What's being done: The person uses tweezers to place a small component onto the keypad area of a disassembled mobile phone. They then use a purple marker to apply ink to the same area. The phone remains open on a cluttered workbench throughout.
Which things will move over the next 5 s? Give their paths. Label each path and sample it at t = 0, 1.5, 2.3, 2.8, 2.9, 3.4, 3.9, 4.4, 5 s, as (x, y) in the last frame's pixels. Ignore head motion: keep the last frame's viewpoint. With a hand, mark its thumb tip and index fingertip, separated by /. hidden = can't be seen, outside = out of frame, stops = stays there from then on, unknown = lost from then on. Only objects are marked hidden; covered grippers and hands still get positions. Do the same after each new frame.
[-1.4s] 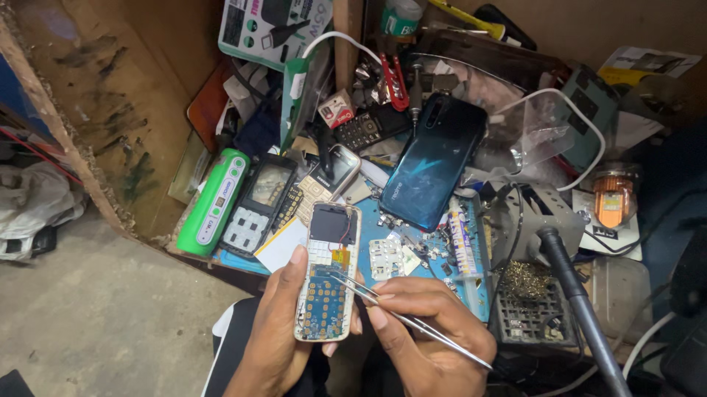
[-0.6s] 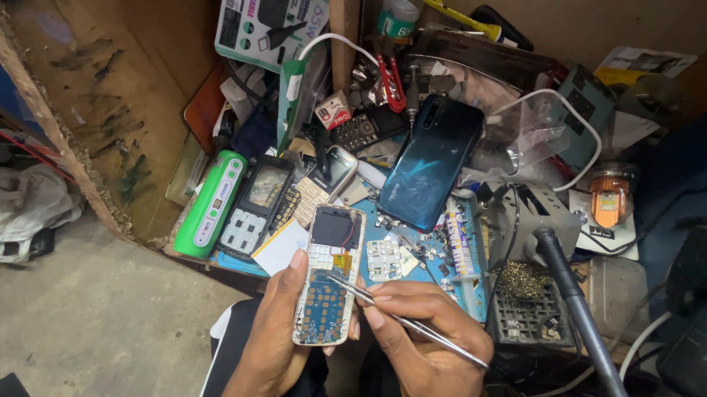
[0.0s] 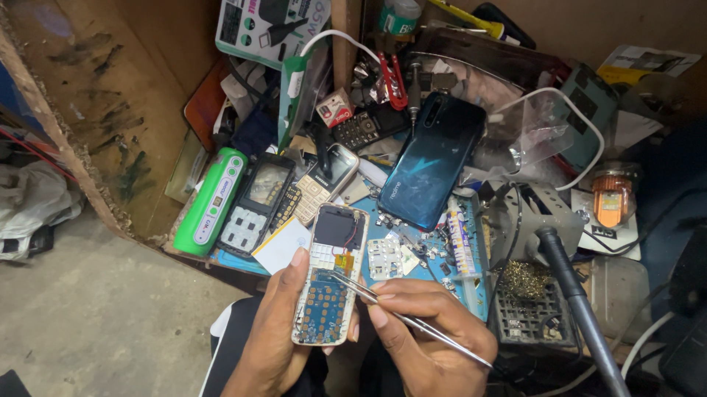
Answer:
disassembled white keypad phone: (330, 275) (329, 276) (329, 277) (328, 277) (328, 277) (327, 274) (305, 264) stops
metal tweezers: (409, 320) (387, 340) (391, 339) (390, 338) (390, 338) (413, 334) (396, 329) (387, 336) (385, 333)
left hand: (294, 250)/(349, 278) (294, 253)/(347, 278) (292, 255)/(347, 282) (292, 254)/(348, 282) (292, 254)/(346, 278) (292, 251)/(351, 272) (261, 244)/(318, 238) stops
right hand: (379, 313)/(385, 303) (358, 327)/(365, 314) (357, 322)/(369, 312) (357, 322)/(369, 312) (356, 322)/(368, 312) (375, 314)/(386, 311) (365, 327)/(372, 317) (355, 336)/(362, 327) (356, 335)/(361, 326)

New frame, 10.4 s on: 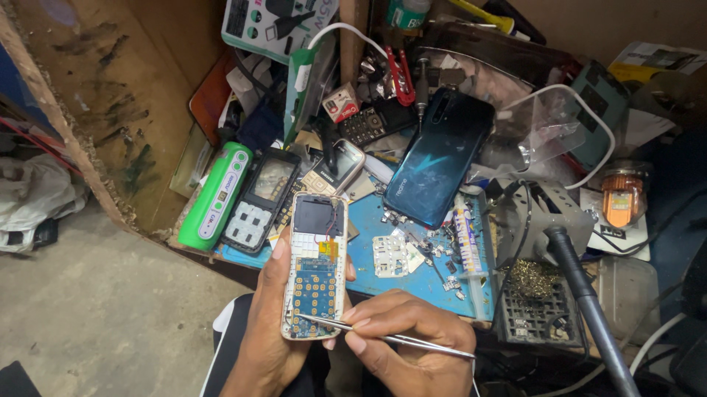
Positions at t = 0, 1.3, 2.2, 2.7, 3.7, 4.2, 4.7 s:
metal tweezers: (386, 335) (399, 324) (398, 327) (398, 328) (406, 327) stops
right hand: (356, 341)/(364, 331) (370, 323)/(375, 316) (370, 328)/(375, 321) (369, 329)/(375, 321) (377, 327)/(384, 318) stops

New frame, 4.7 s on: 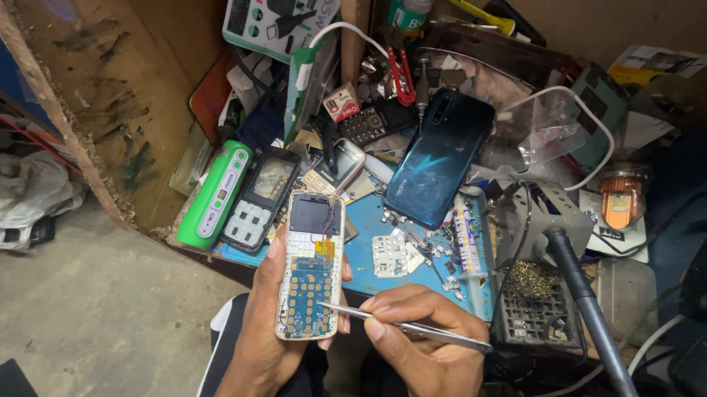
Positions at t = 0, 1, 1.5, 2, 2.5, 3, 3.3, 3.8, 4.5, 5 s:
disassembled white keypad phone: (312, 265) (309, 262) (314, 262) (312, 262) (296, 255) (304, 257) (295, 254) (289, 254) (315, 261) (330, 266)
metal tweezers: (404, 325) (404, 331) (411, 321) (409, 325) (430, 306) (402, 321) (475, 313) (444, 299) (465, 304) (463, 301)
left hand: (267, 241)/(325, 228) (265, 238)/(325, 225) (270, 236)/(327, 227) (268, 238)/(322, 222) (247, 236)/(304, 220) (257, 238)/(314, 222) (246, 235)/(303, 224) (240, 237)/(298, 225) (274, 239)/(320, 217) (304, 245)/(333, 228)
right hand: (377, 326)/(382, 319) (376, 331)/(384, 327) (382, 317)/(391, 315) (380, 325)/(387, 321) (402, 304)/(410, 293) (374, 321)/(383, 315) (444, 295)/(449, 283) (416, 287)/(424, 277) (434, 282)/(446, 273) (438, 282)/(446, 276)

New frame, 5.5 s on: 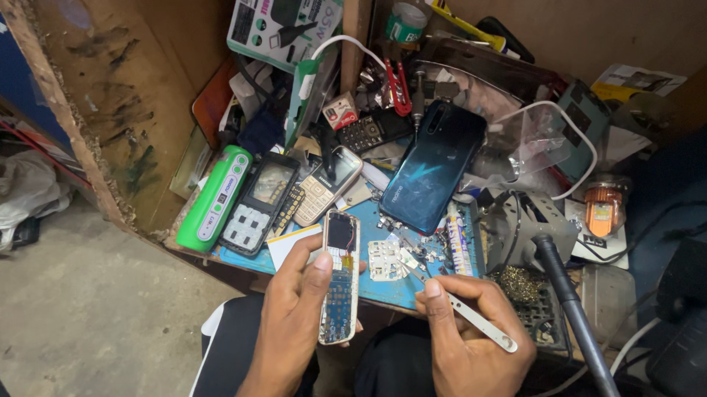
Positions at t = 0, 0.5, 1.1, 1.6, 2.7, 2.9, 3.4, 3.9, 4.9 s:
disassembled white keypad phone: (339, 276) (340, 276) (337, 275) (330, 272) (317, 261) stops
metal tweezers: (458, 305) (457, 304) (457, 305) (462, 307) (403, 341) (397, 340) (376, 347) (367, 354) (393, 336)
keypad dome sticker sheet: (384, 260) (383, 261) (381, 263) (383, 261) (347, 284) (348, 281) (342, 289) (335, 290) (332, 289)
left hand: (324, 255)/(340, 233) (326, 256)/(342, 233) (320, 253)/(338, 234) (310, 250)/(331, 232) (300, 249)/(299, 218) (300, 251)/(301, 222) (288, 249)/(305, 220) (281, 245)/(308, 225) (272, 244)/(310, 220)
right hand: (434, 283)/(437, 282) (432, 284)/(436, 281) (432, 284)/(438, 281) (438, 288)/(445, 283) (390, 325)/(403, 324) (382, 325)/(396, 325) (353, 340)/(368, 335) (345, 344)/(359, 344) (373, 327)/(377, 321)

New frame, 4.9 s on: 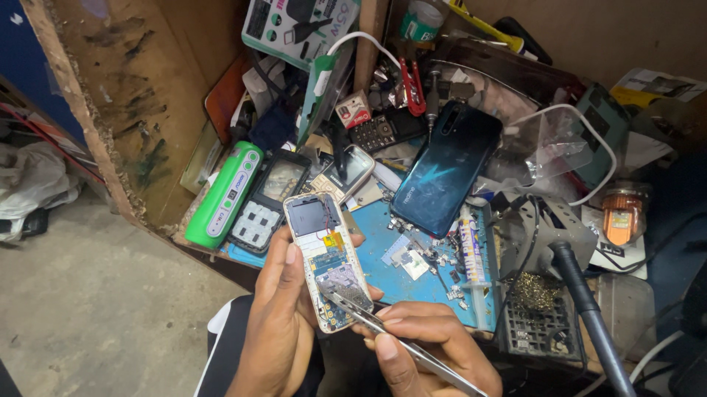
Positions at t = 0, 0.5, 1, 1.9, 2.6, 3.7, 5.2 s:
disassembled white keypad phone: (328, 261) (327, 261) (329, 258) (329, 256) (330, 256) (346, 266) (352, 270)
metal tweezers: (405, 343) (376, 358) (385, 361) (391, 359) (444, 342) (409, 300) (409, 308)
keypad dome sticker sheet: (342, 291) (341, 294) (346, 293) (345, 290) (345, 291) (348, 300) (348, 304)
left hand: (285, 245)/(322, 221) (284, 246)/(321, 221) (322, 270)/(327, 217) (325, 275)/(328, 216) (326, 273)/(326, 218) (323, 265)/(342, 222) (342, 302)/(346, 226)
right hand: (385, 333)/(389, 326) (353, 352)/(367, 346) (359, 348)/(370, 341) (370, 345)/(377, 341) (477, 347)/(453, 313) (356, 312)/(359, 277) (361, 304)/(356, 280)

